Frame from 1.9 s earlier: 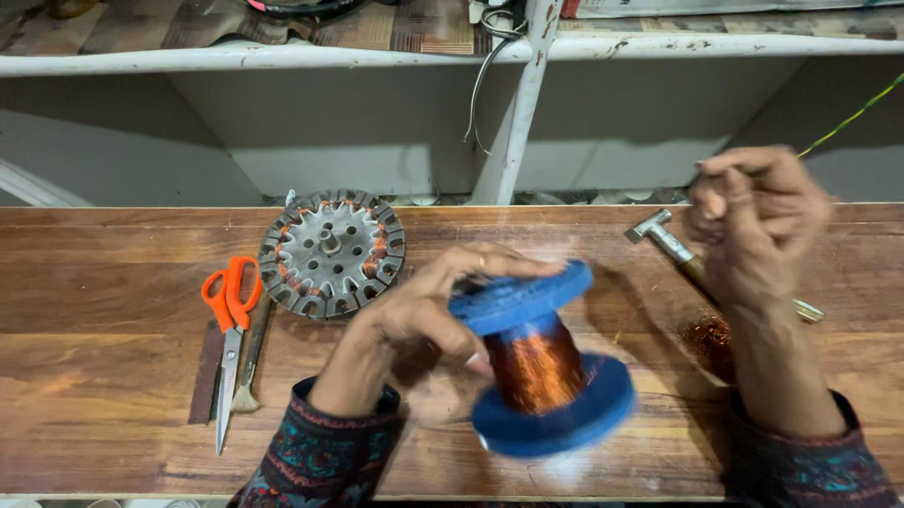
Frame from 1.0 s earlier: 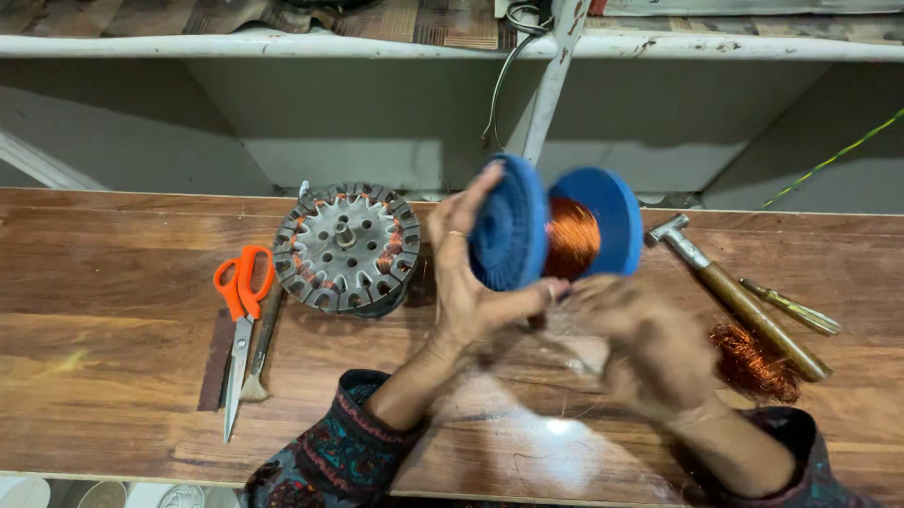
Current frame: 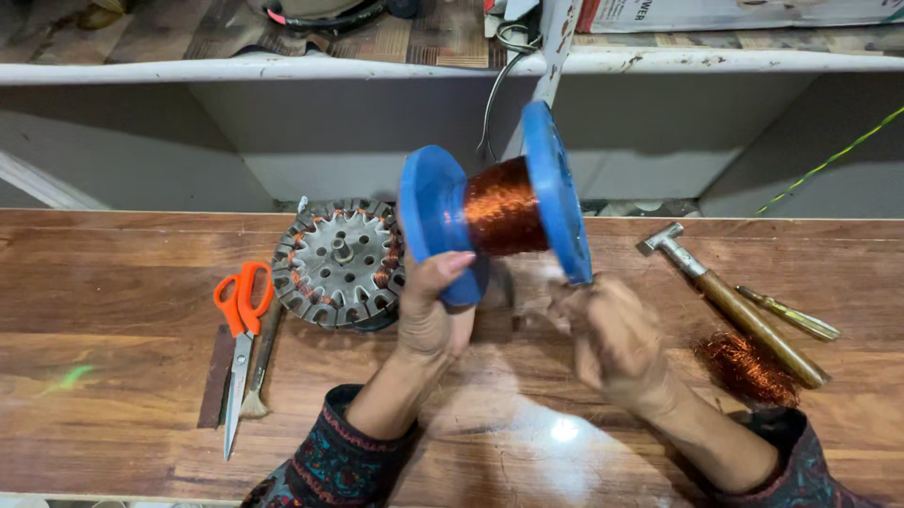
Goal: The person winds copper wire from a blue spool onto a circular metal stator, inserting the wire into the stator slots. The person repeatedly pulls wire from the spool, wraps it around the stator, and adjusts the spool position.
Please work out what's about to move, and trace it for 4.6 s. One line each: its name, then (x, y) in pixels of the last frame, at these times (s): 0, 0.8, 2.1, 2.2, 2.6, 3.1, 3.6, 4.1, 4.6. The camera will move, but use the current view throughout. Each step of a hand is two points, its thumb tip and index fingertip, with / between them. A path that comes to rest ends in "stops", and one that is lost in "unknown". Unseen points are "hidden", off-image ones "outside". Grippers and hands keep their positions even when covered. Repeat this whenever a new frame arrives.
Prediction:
blue spool of copper wire: (497, 206) (567, 300) (525, 285) (535, 292) (477, 152) (488, 174) (558, 270) (506, 209) (490, 177)
left hand: (462, 264)/(433, 199) (482, 323)/(531, 211) (465, 337)/(492, 186) (451, 324)/(490, 185) (366, 200)/(425, 131) (539, 247)/(455, 128) (457, 296)/(511, 184) (358, 210)/(455, 159) (353, 221)/(439, 163)
right hand: (579, 295)/(563, 302) (621, 239)/(601, 247) (621, 185)/(611, 195) (598, 191)/(588, 200) (553, 251)/(542, 250) (589, 243)/(575, 238) (598, 210)/(581, 203) (560, 242)/(550, 240) (572, 235)/(543, 269)

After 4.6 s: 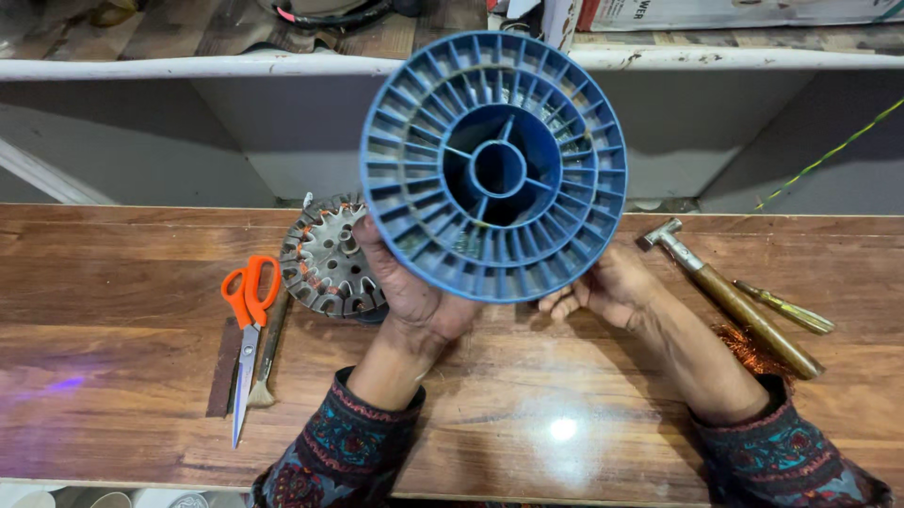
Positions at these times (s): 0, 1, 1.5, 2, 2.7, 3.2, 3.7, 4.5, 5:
blue spool of copper wire: (492, 172) (557, 259) (545, 236) (533, 205) (529, 238) (533, 218) (530, 250) (498, 236) (498, 236)
left hand: (357, 215)/(442, 159) (470, 228)/(515, 212) (456, 225)/(476, 215) (555, 278)/(487, 158) (424, 255)/(484, 178) (552, 269)/(489, 159) (539, 303)/(551, 235) (552, 290)/(556, 260) (557, 283)/(555, 266)
right hand: (572, 232)/(544, 265) (684, 193)/(596, 168) (587, 242)/(579, 237) (557, 294)/(551, 295) (572, 264)/(565, 250) (594, 296)/(579, 303) (617, 265)/(611, 276) (610, 286)/(592, 266) (598, 265)/(595, 273)

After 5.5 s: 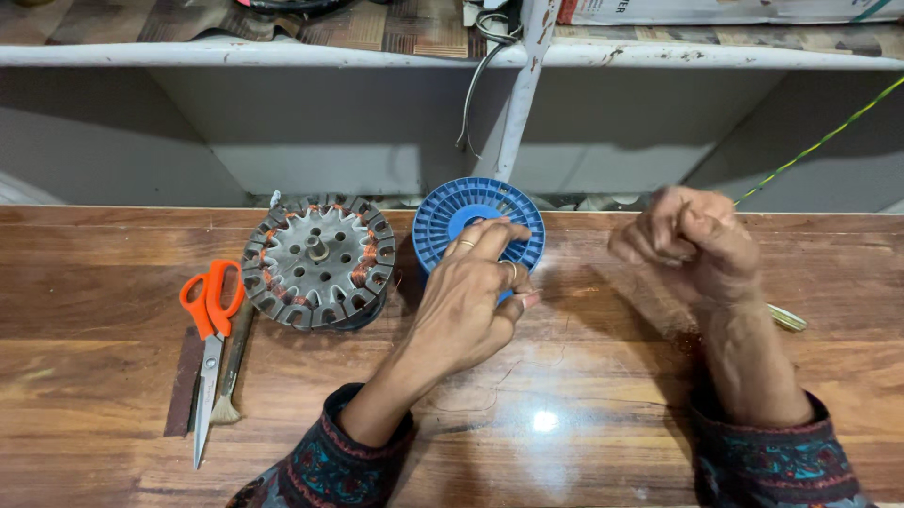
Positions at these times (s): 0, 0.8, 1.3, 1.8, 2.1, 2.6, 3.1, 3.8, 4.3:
blue spool of copper wire: (479, 237) (479, 237) (479, 237) (479, 237) (479, 237) (472, 231) (466, 176) (375, 148) (419, 150)
left hand: (528, 301)/(524, 292) (526, 304)/(521, 298) (522, 306)/(520, 300) (527, 270)/(531, 228) (520, 280)/(491, 224) (507, 271)/(464, 172) (521, 227)/(415, 149) (462, 183)/(319, 150) (462, 199)/(318, 138)
right hand: (696, 214)/(676, 251) (845, 193)/(706, 148) (792, 166)/(766, 192) (724, 177)/(721, 142) (678, 212)/(744, 167) (646, 233)/(677, 239) (654, 236)/(663, 217) (779, 162)/(689, 130) (656, 201)/(673, 215)

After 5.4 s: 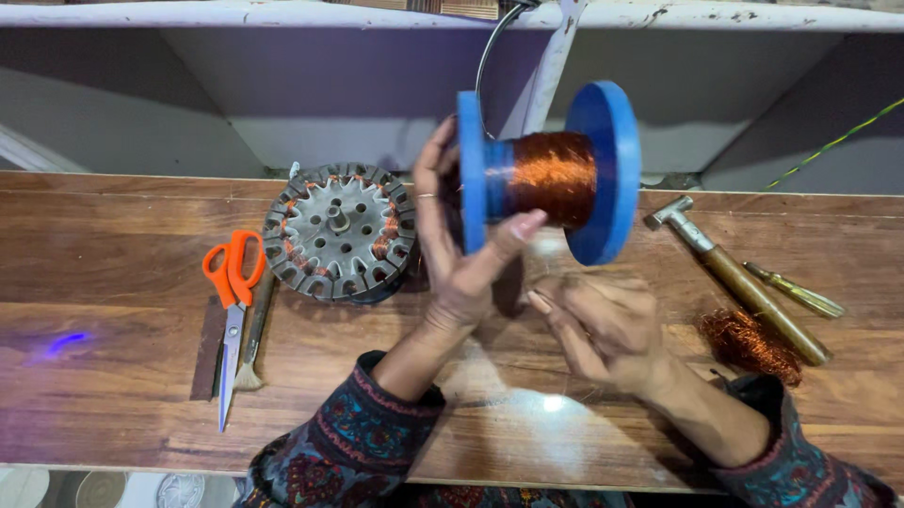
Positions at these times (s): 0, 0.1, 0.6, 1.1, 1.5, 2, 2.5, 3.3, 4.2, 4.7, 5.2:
blue spool of copper wire: (545, 176) (560, 184) (581, 263) (555, 183) (502, 222) (488, 220) stops
left hand: (535, 222)/(452, 128) (580, 240)/(480, 120) (495, 284)/(543, 168) (556, 249)/(465, 136) (537, 286)/(535, 188) (570, 289)/(581, 241) (578, 286)/(571, 274) (572, 281)/(558, 282) (562, 284)/(545, 284) (558, 288)/(547, 285) (558, 259)/(549, 224)
right hand: (561, 295)/(555, 310) (570, 293)/(570, 312) (656, 202)/(644, 208) (537, 314)/(531, 314) (606, 267)/(593, 279) (593, 284)/(575, 275) (647, 294)/(621, 240) (681, 242)/(681, 237) (759, 240)/(723, 276) (635, 237)/(630, 206) (665, 189)/(703, 213)

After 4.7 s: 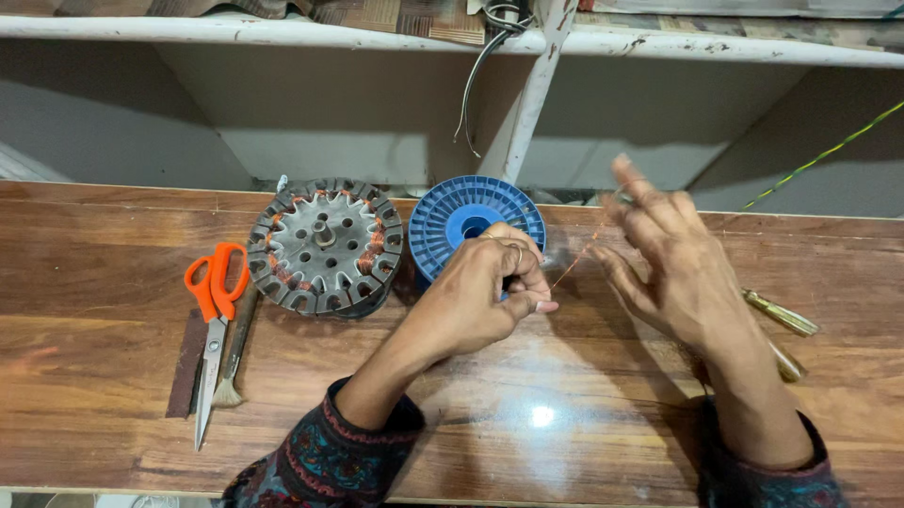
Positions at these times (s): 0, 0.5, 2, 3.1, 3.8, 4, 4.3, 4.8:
blue spool of copper wire: (476, 236) (476, 236) (531, 211) (508, 270) (476, 296) (529, 419) (501, 212) (561, 252)
left hand: (543, 304)/(532, 301) (543, 275)/(535, 241) (463, 246)/(479, 120) (465, 332)/(523, 190) (445, 393)/(493, 204) (431, 410)/(534, 254) (460, 252)/(409, 122) (561, 306)/(605, 232)
right hand: (619, 255)/(614, 224) (648, 208)/(684, 232) (539, 265)/(539, 267) (619, 290)/(614, 297) (618, 239)/(603, 239) (567, 253)/(551, 263) (494, 295)/(496, 308) (477, 320)/(478, 335)

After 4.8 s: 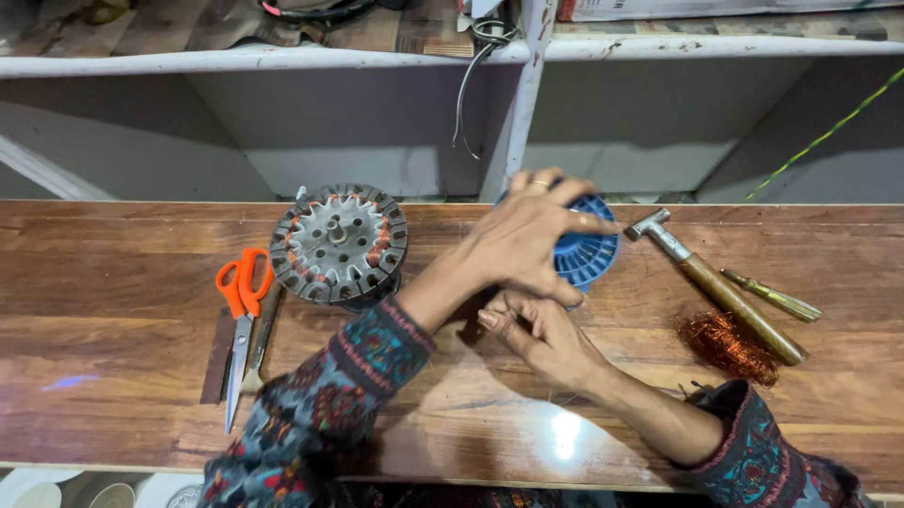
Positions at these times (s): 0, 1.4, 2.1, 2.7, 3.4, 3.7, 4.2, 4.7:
blue spool of copper wire: (562, 247) (535, 214) (593, 233) (580, 227) stops
round slotted metal stator: (339, 243) (339, 243) (339, 243) (339, 243) (349, 242) (355, 249) (390, 257) (388, 256)
left hand: (568, 302)/(608, 229) (532, 268)/(595, 222) (578, 287)/(650, 251) (571, 273)/(599, 260) (332, 187)/(347, 177) (352, 206)/(361, 209) (357, 209)/(374, 201) (347, 212)/(368, 207)
right hand: (487, 318)/(488, 334) (513, 283)/(498, 279) (524, 278)/(510, 279) (529, 274)/(523, 251) (467, 292)/(463, 257) (451, 296)/(452, 263) (460, 302)/(469, 295) (467, 295)/(479, 300)

